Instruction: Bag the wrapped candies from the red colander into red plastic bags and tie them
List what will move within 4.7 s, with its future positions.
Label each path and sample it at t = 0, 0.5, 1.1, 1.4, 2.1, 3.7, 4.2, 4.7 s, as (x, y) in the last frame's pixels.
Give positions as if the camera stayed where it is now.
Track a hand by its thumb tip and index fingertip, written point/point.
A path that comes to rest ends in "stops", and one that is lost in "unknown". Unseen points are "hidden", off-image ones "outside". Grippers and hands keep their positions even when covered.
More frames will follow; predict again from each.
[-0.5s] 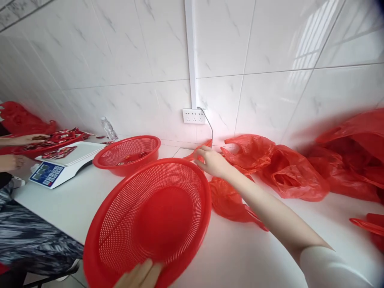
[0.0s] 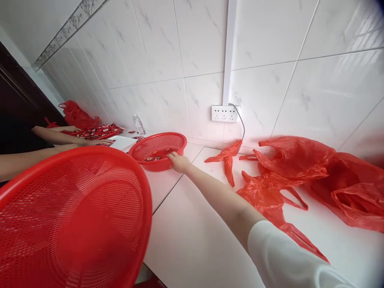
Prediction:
red plastic colander with label: hidden hidden (141, 167) (159, 173) stops
red plastic colander: (157, 150) (206, 157) (219, 156) stops
red plastic bag: (267, 202) (267, 202) (267, 202) (267, 202) (326, 228) (262, 220) (269, 220) (274, 220)
bunch of wrapped candies: (159, 154) (202, 164) (214, 162) stops
right hand: (172, 162)/(169, 156) (227, 167)/(225, 168) (302, 197)/(302, 202) (319, 220)/(327, 230) (328, 202)/(324, 205) (306, 241)/(290, 234) outside (324, 232)/(303, 216)

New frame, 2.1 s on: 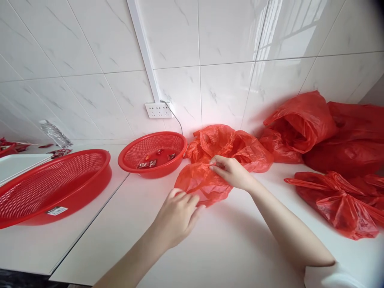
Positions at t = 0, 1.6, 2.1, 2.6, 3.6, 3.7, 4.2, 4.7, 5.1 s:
red plastic colander: (152, 154) (152, 154) (152, 154) (152, 154) (152, 154) (152, 154) (152, 154) (149, 151) (161, 138)
red plastic bag: (203, 183) (180, 195) (189, 193) (197, 192) (201, 198) (198, 199) (194, 199) stops
bunch of wrapped candies: (154, 160) (154, 160) (154, 160) (154, 160) (154, 160) (154, 160) (154, 160) (153, 158) (171, 157)
left hand: (202, 205)/(202, 210) (198, 193)/(197, 191) unknown
right hand: (211, 167)/(211, 169) (201, 196)/(193, 196) (195, 238)/(176, 237) (226, 188)/(218, 182) (216, 199)/(210, 195) (207, 196)/(201, 194) (200, 204)/(194, 180) (200, 166)/(194, 158) (206, 165)/(200, 156)

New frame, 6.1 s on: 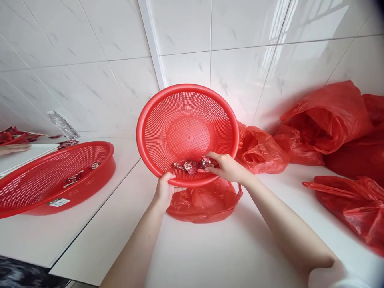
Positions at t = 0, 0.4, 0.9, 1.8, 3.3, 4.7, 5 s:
red plastic colander: (188, 135) (177, 135) (199, 137) (174, 136) (178, 131) (151, 147) (151, 147)
bunch of wrapped candies: (197, 165) (184, 165) (193, 170) (200, 194) (201, 194) (200, 202) (200, 202)
left hand: (176, 175)/(178, 173) (171, 174)/(172, 174) (181, 177)/(185, 175) (170, 173)/(171, 173) (173, 174)/(174, 174) (151, 165)/(156, 169) (163, 193)/(156, 197)
right hand: (207, 169)/(203, 163) (204, 184)/(201, 184) (201, 178)/(199, 170) (207, 189)/(198, 183) (207, 187)/(197, 188) (227, 181)/(223, 170) (236, 177)/(224, 168)

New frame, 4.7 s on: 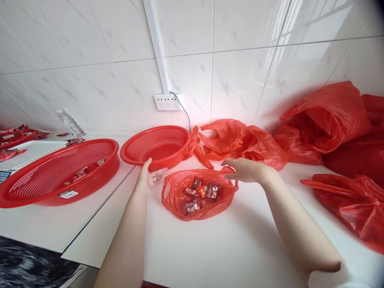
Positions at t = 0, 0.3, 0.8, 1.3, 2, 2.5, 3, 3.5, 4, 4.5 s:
red plastic bag: (198, 194) (199, 195) (225, 166) (214, 197) (212, 172) (233, 185) (213, 175) (225, 179) (216, 170) (222, 184)
left hand: (155, 160)/(159, 164) (165, 186)/(159, 190) (177, 142)/(174, 110) (210, 143)/(214, 159) (204, 145)/(211, 148) (196, 143)/(214, 155) (193, 136)/(211, 138) (194, 146)/(189, 163) (186, 149)/(169, 158) (195, 160)/(193, 160)
right hand: (226, 176)/(222, 166) (235, 173)/(224, 164) (250, 123)/(254, 113) (220, 149)/(212, 145) (217, 146)/(209, 140) (215, 155)/(213, 156) (222, 143)/(227, 152) (228, 135)/(243, 151) (242, 138)/(262, 152) (235, 162)/(238, 158)

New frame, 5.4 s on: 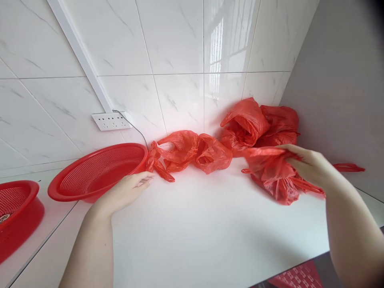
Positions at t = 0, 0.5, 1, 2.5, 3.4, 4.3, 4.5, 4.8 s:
red plastic colander with label: (14, 216) (14, 216) (14, 216) (14, 216) outside (86, 191) (110, 180) (113, 174)
red plastic colander: (98, 172) (98, 172) (98, 172) (98, 172) (97, 179) hidden hidden outside
red plastic bag: (267, 166) (274, 172) (262, 169) hidden hidden hidden hidden hidden
red plastic bag: (180, 150) (180, 150) (179, 148) (170, 156) (161, 195) stops
left hand: (155, 179)/(158, 176) (149, 184)/(153, 182) (146, 187)/(150, 182) (159, 176)/(155, 174) outside unknown
right hand: (288, 160)/(275, 150) (269, 163)/(264, 159) (176, 169)/(172, 173) (194, 145)/(200, 143) (122, 188)/(109, 184) outside outside outside

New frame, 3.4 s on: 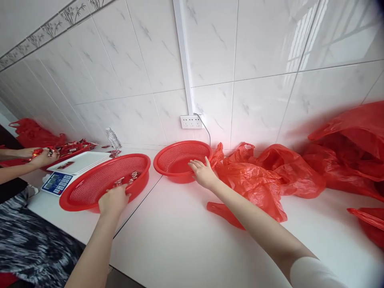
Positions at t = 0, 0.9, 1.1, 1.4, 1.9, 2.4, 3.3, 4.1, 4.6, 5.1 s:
red plastic colander with label: (107, 183) (177, 168) (191, 164) (192, 160) stops
red plastic colander: (182, 161) (66, 199) (77, 210) (106, 194) (137, 183) stops
red plastic bag: (252, 188) (252, 188) (252, 188) (252, 188) (252, 188) (252, 194) (224, 189) (237, 179) (248, 189) (237, 196)
right hand: (194, 173)/(187, 167) (123, 201)/(118, 206) (123, 210)/(117, 216) (126, 206)/(120, 209) (133, 218)/(127, 217) (266, 168)/(262, 172) (263, 180)/(258, 182) (283, 185)/(285, 196) unknown

